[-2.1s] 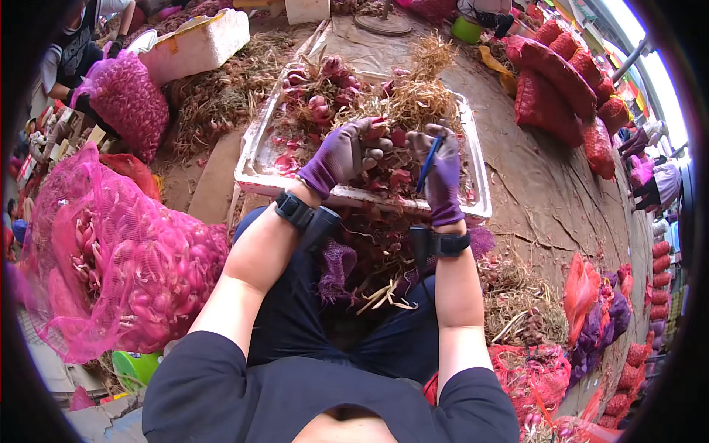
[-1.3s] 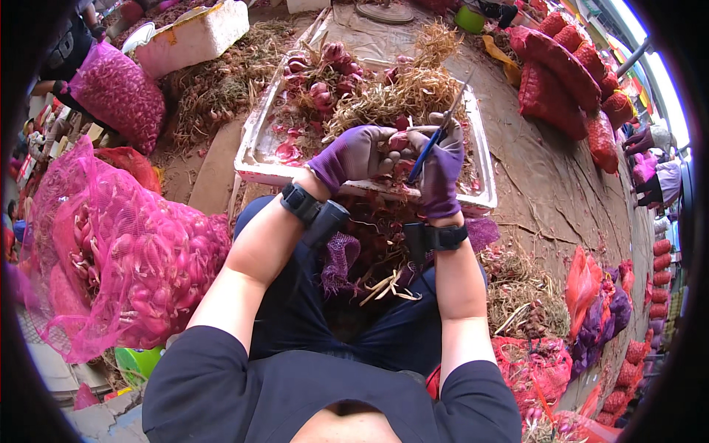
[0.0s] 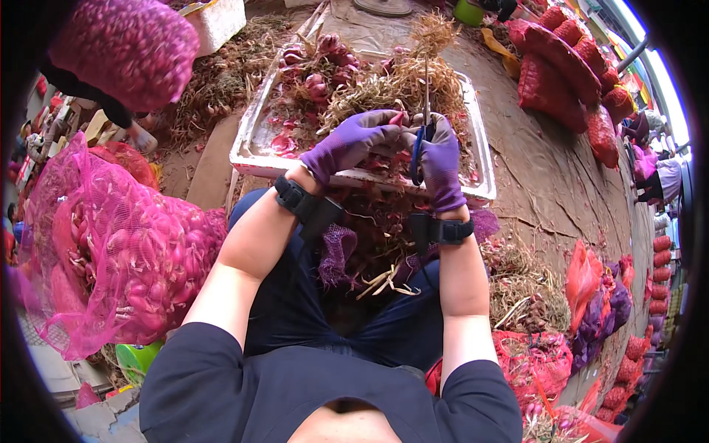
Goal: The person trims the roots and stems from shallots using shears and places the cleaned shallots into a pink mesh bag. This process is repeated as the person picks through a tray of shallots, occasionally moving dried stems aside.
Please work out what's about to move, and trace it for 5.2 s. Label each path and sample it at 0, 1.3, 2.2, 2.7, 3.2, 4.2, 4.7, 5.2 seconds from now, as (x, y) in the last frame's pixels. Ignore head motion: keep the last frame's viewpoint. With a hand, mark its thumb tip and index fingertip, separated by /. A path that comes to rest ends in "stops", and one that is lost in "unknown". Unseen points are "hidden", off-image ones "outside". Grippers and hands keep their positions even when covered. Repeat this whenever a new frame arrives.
blue-handled shears: (424, 124) (403, 134) (412, 111) (403, 112) (426, 116) (411, 127) (438, 118) (425, 121)
small red shallot: (398, 120) (366, 96) hidden hidden hidden (358, 85) (401, 115) hidden
left hand: (400, 132)/(410, 124) (368, 107)/(365, 89) (390, 129)/(398, 135) (383, 133)/(387, 144) (381, 132)/(389, 136) (350, 88)/(356, 82) (395, 114)/(404, 110) (387, 123)/(394, 126)
right hand: (404, 130)/(414, 120) (382, 145)/(405, 136) (399, 122)/(413, 110) (397, 122)/(409, 112) (405, 121)/(412, 106) (390, 129)/(405, 127) (411, 120)/(429, 106) (403, 125)/(420, 112)

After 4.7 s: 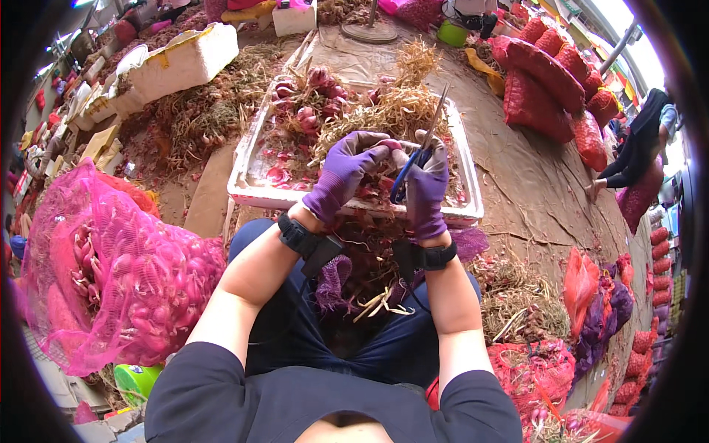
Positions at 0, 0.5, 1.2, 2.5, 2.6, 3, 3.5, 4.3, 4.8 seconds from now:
blue-handled shears: (424, 146) (413, 149) (416, 150) (412, 160) (421, 152) (387, 167) (391, 169) (417, 161) (397, 146)
small red shallot: (390, 146) hidden hidden (348, 118) (348, 117) (342, 118) (359, 127) (384, 162) (377, 152)
left hand: (384, 145)/(392, 141) (377, 154)/(384, 157) (381, 162)/(390, 158) (343, 132)/(354, 133) (347, 126)/(355, 126) (341, 120)/(352, 115) (359, 130)/(370, 128) (383, 166)/(393, 161) (367, 150)/(387, 151)
right hand: (399, 150)/(416, 136) (392, 155)/(408, 142) (396, 151)/(411, 140) (392, 153)/(405, 151) (398, 154)/(411, 153) (367, 181)/(389, 170) (376, 170)/(390, 168) (398, 162)/(409, 142) (386, 158)/(398, 145)

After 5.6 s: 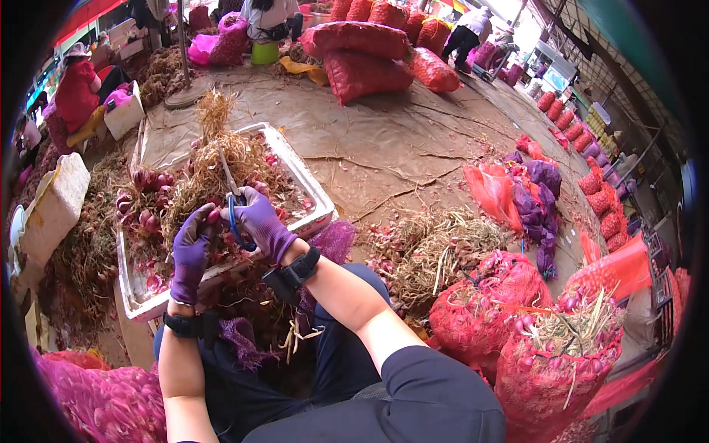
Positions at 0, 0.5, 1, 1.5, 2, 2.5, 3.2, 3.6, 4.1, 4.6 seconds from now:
blue-handled shears: (235, 195) (257, 193) (245, 193) (268, 202) (248, 198) (264, 202) (262, 190) (254, 191) (246, 193) (198, 252)
small red shallot: (214, 216) (213, 209) (222, 215) (148, 232) hidden hidden hidden hidden hidden hidden
plump red shallot: hidden hidden hidden hidden hidden hidden hidden hidden (89, 421) (110, 344)
left hand: (213, 224)/(213, 206) (210, 214)/(221, 202) (219, 226)/(222, 206) (153, 237)/(147, 229) (98, 416)/(81, 399) unknown
right hand: (222, 209)/(229, 199) (240, 194)/(245, 182) (232, 208)/(233, 193) (251, 189)/(245, 183) (233, 194)/(235, 194) (241, 192)/(242, 191) (240, 187)/(243, 189) (235, 191)/(240, 194) (230, 197)/(232, 198) (191, 252)/(171, 252)

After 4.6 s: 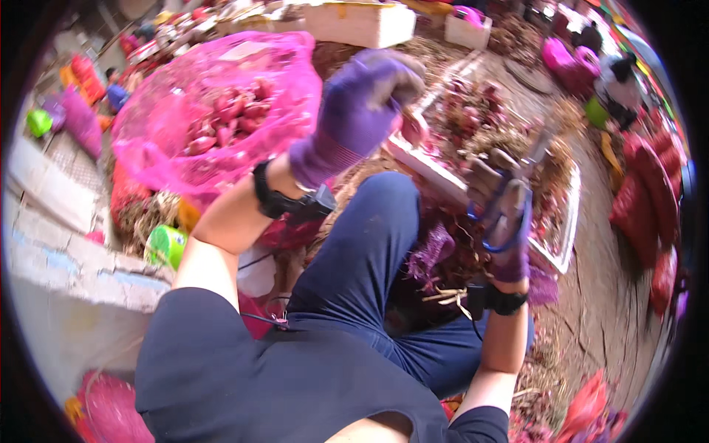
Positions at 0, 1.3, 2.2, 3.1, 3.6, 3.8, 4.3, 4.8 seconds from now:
blue-handled shears: (517, 183) (515, 182) (511, 192) (526, 183) (535, 183) (529, 183) (523, 187) (558, 203)
plump red shallot: (413, 127) (491, 149) (483, 152) (502, 175) (505, 175) (504, 179) (503, 180) (257, 62)
left hand: (398, 99)/(414, 89) (491, 161)/(499, 141) (477, 151)/(491, 143) (502, 182)/(512, 165) (504, 185)/(513, 177) (508, 183)/(518, 179) (503, 171)/(511, 175) (281, 53)/(270, 25)
right hand: (519, 178)/(498, 157) (493, 197)/(523, 181) (498, 201)/(514, 186) (511, 186)/(526, 172) (517, 182)/(533, 169) (512, 185)/(528, 171) (507, 185)/(519, 175) (555, 189)/(558, 190)

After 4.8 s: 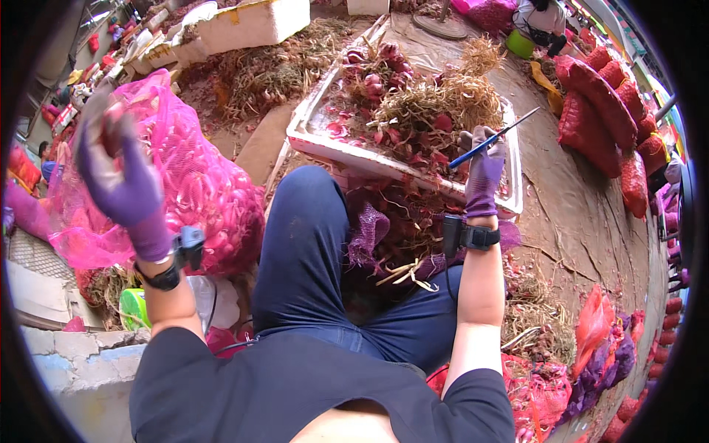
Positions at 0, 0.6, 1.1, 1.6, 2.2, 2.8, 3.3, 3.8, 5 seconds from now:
blue-handled shears: (487, 141) (485, 143) (474, 141) (456, 135) (480, 147) (444, 154) (497, 138) (451, 141) (444, 146)
clump of dried shallot stems: (410, 106) (410, 106) (389, 69) (423, 92) (435, 119) (446, 91) (436, 97) (458, 108) (466, 89)
left hand: (128, 111)/(110, 90) (400, 126)/(373, 91) (379, 75)/(386, 72) (403, 117)/(408, 75) (423, 101)/(430, 101) (422, 140)/(430, 119) (411, 118)/(415, 123) (419, 152)/(425, 148) (385, 71)/(393, 74)
right hand: (478, 128)/(484, 128) (473, 128)/(475, 129) (455, 131)/(466, 126) (442, 128)/(443, 120) (467, 134)/(464, 135) (434, 133)/(438, 138) (480, 124)/(486, 128) (442, 129)/(437, 138) (453, 128)/(431, 146)

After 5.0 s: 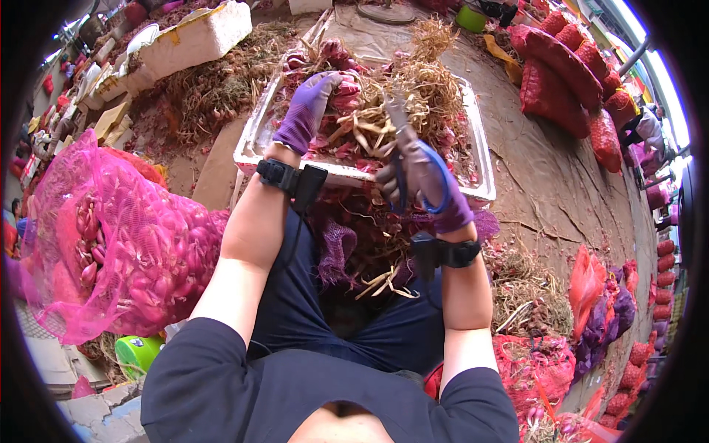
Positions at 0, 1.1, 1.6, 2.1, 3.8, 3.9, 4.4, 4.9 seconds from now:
blue-handled shears: (408, 150) (392, 145) (455, 129) (430, 146) (439, 128) (439, 126) (453, 129) (467, 155)
shallot cluster with pale stalks: (347, 93) (365, 115) (340, 75) (408, 124) (413, 126) (408, 124) (412, 136) (395, 99)
left hand: (335, 75)/(345, 76) (372, 118)/(376, 102) (350, 85)/(346, 62) (404, 137)/(414, 108) (409, 129)/(417, 111) (408, 126)/(416, 109) (409, 149)/(419, 127) (408, 109)/(408, 96)
right hand: (416, 130)/(394, 151) (403, 130)/(374, 151) (431, 119)/(436, 118) (414, 132)/(434, 111) (419, 133)/(429, 118) (420, 133)/(432, 116) (430, 139)/(437, 121) (452, 142)/(454, 129)

